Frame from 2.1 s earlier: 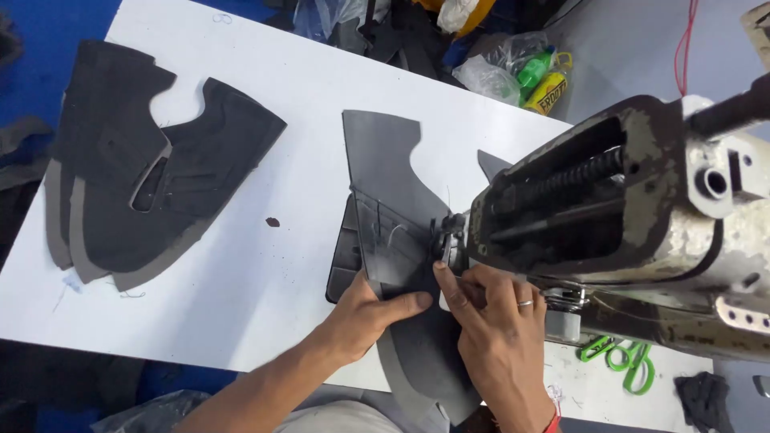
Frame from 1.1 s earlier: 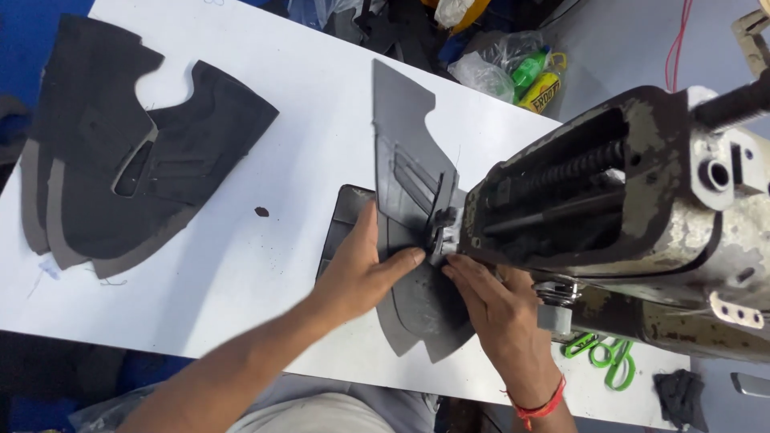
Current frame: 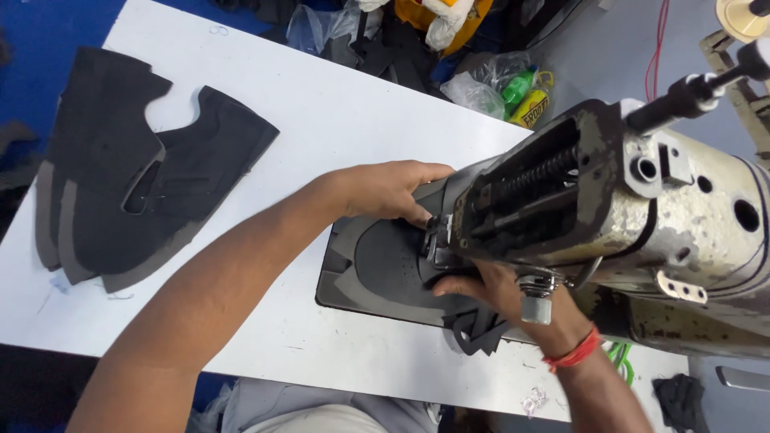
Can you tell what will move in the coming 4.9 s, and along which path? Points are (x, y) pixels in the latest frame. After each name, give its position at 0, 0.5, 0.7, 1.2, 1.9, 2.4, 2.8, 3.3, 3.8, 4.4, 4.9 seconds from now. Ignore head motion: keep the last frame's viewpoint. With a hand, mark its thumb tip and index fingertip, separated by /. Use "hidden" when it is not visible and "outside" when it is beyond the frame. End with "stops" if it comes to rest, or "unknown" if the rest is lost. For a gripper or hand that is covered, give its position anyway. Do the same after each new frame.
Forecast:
black shoe upper with grey edge: (407, 247) (412, 255) (403, 260) (407, 257) (413, 280) (404, 286) (394, 302) (392, 285) (400, 266) (396, 248) (411, 274)
left hand: (427, 221)/(458, 177) (364, 228)/(387, 215) (394, 310)/(395, 274) (409, 285)/(406, 269) (418, 238)/(415, 202) (417, 250)/(419, 167) (420, 275)/(418, 214) (411, 272)/(420, 212) (415, 235)/(416, 179) (359, 291)/(353, 266) (394, 263)/(400, 238)
right hand: (439, 293)/(461, 236) (434, 298)/(443, 263) (440, 292)/(436, 268) (442, 290)/(434, 264) (439, 286)/(437, 254) (425, 294)/(432, 268) (436, 298)/(436, 273) (417, 305)/(416, 298) (424, 293)/(430, 269) (468, 316)/(489, 282) (478, 323)/(519, 292)

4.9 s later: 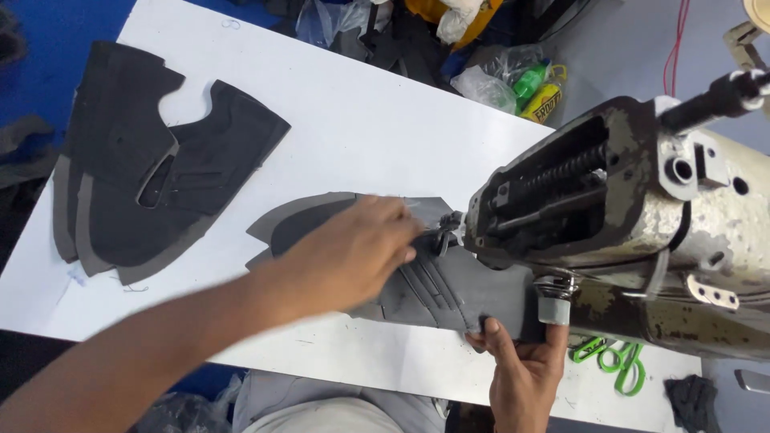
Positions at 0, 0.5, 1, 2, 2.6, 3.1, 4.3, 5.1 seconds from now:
black shoe upper with grey edge: (427, 271) (430, 303) (427, 298) (425, 274) (425, 262) (415, 252) (394, 275) (420, 257)
left hand: (413, 259)/(418, 234) (440, 283)/(419, 264) (438, 278)/(428, 252) (413, 270)/(417, 270) (413, 263)/(406, 268) (435, 278)/(417, 277) (422, 263)/(399, 272) (418, 299)/(425, 255)
right hand: (494, 322)/(535, 292) (452, 319)/(491, 276) (463, 293)/(491, 261) (421, 311)/(465, 264) (440, 280)/(466, 247) (496, 265)/(480, 245) (458, 275)/(461, 264) (459, 332)/(473, 289)

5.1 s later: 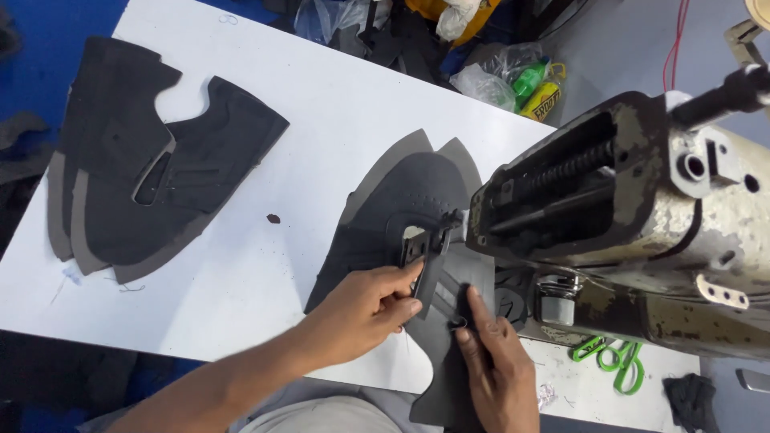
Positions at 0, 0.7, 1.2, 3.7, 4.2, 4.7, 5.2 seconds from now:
black shoe upper with grey edge: (421, 259) (428, 229) (425, 211) (435, 243) stops
left hand: (419, 302)/(426, 257) (427, 262)/(440, 213) (424, 240)/(438, 205) unknown
right hand: (460, 333)/(474, 290) (477, 278)/(489, 251) (475, 256)/(487, 266) (517, 244)/(523, 232) (517, 341)/(522, 332) (517, 322)/(522, 308) (546, 371)/(559, 346)

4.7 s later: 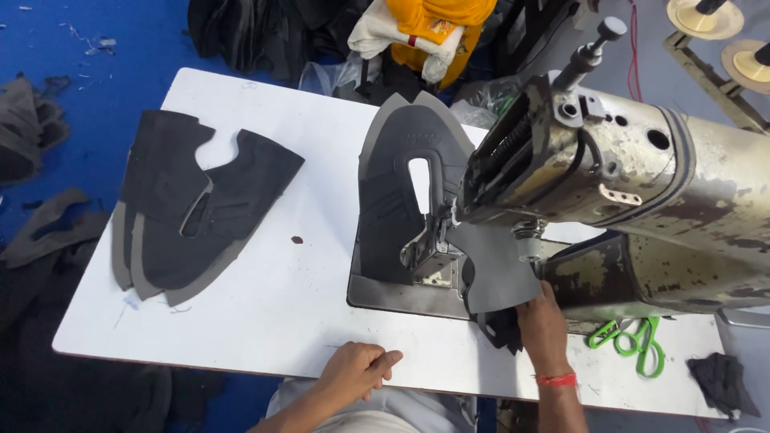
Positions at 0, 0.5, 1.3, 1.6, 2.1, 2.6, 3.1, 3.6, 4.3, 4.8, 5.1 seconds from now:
black shoe upper with grey edge: (205, 204) (205, 204) (218, 199) (224, 200) (188, 222) (344, 364) (443, 305) (446, 288) (438, 270) stops
black U-shaped trim strip: hidden (551, 309) (421, 358) (426, 361) (362, 355) hidden hidden hidden (565, 302) (456, 291) (453, 288)
left hand: (399, 356)/(381, 384) (449, 356)/(449, 355) (198, 218)/(149, 202) (202, 219)/(147, 198) (153, 202)/(161, 180) (282, 386)/(296, 344) (406, 297)/(410, 286) (410, 278)/(412, 265) (416, 318)/(434, 297) (416, 304)/(422, 299) (425, 313)/(426, 296)
right hand: (523, 299)/(525, 285) (548, 325)/(557, 304) (408, 383)/(410, 367) (411, 387)/(412, 369) (357, 381)/(347, 366) unknown

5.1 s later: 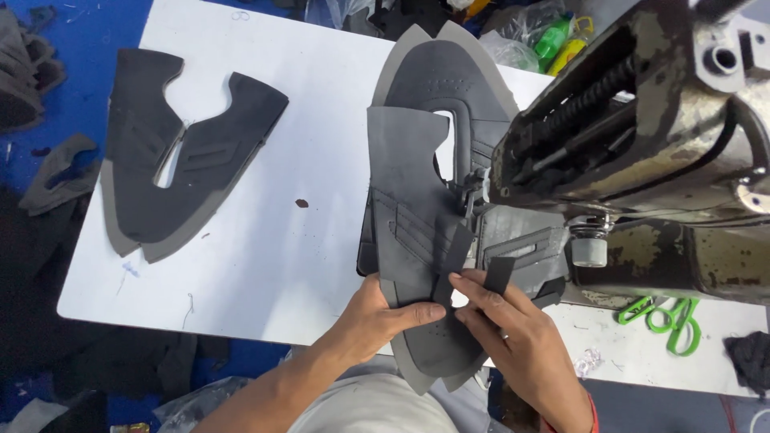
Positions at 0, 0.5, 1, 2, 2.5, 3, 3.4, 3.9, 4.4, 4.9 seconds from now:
black shoe upper with grey edge: (451, 99) (451, 99) (451, 99) (451, 99) (451, 99) (451, 99) (451, 99) (363, 192) outside hidden
black shoe upper with grey edge: (448, 253) (455, 249) (454, 252) (449, 251) (448, 243) (451, 230) (454, 233) (458, 230) (458, 228) (442, 222)
black U-shaped trim strip: (472, 279) (467, 276) (467, 279) (462, 258) (464, 237) (465, 216) (467, 236) (477, 248) (480, 251) (464, 238)
left hand: (438, 307)/(439, 283) (441, 306)/(438, 288) (444, 303)/(442, 285) (441, 305)/(443, 288) (443, 298)/(448, 279) (452, 281)/(456, 266) (457, 266)/(461, 250) stops
right hand: (462, 319)/(455, 279) (536, 307)/(545, 301) (492, 308)/(511, 291) (459, 273)/(472, 266) (457, 266)/(461, 241) (462, 244)/(463, 221) (493, 227)/(501, 217) (436, 132)/(447, 135) (532, 80)/(548, 55) (501, 245)/(468, 212)

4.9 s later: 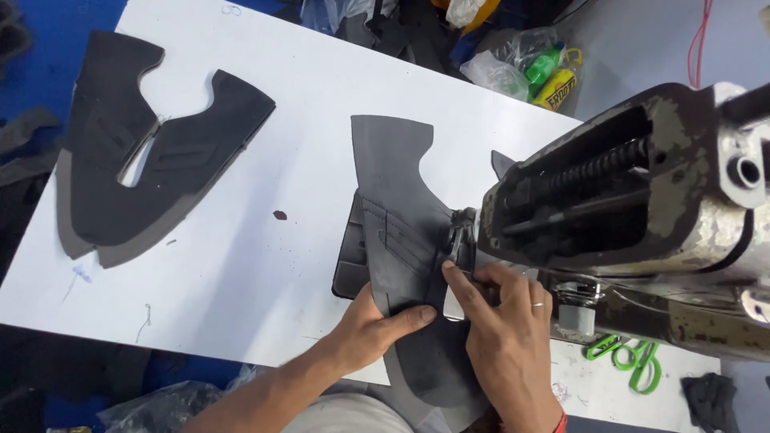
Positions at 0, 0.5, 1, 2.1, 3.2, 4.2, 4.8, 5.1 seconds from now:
black shoe upper with grey edge: (421, 267) (431, 251) (439, 235) (445, 248) (432, 257) (442, 282) (433, 291) (430, 287)
black U-shaped trim strip: (443, 286) (453, 266) (459, 251) (470, 245) (451, 250) (455, 263) (452, 287) (452, 265)
left hand: (431, 313)/(434, 296) (441, 288)/(447, 276) (450, 266)/(446, 241) (459, 224)/(490, 206) (435, 285)/(436, 274) (442, 244)/(424, 172) (452, 271)/(442, 221) (449, 269)/(449, 214)
right hand: (479, 299)/(449, 264) (482, 295)/(451, 260) (463, 289)/(473, 264) (471, 279)/(485, 265) (464, 290)/(460, 263) (462, 300)/(468, 267) (462, 290)/(464, 257) (456, 293)/(460, 262)

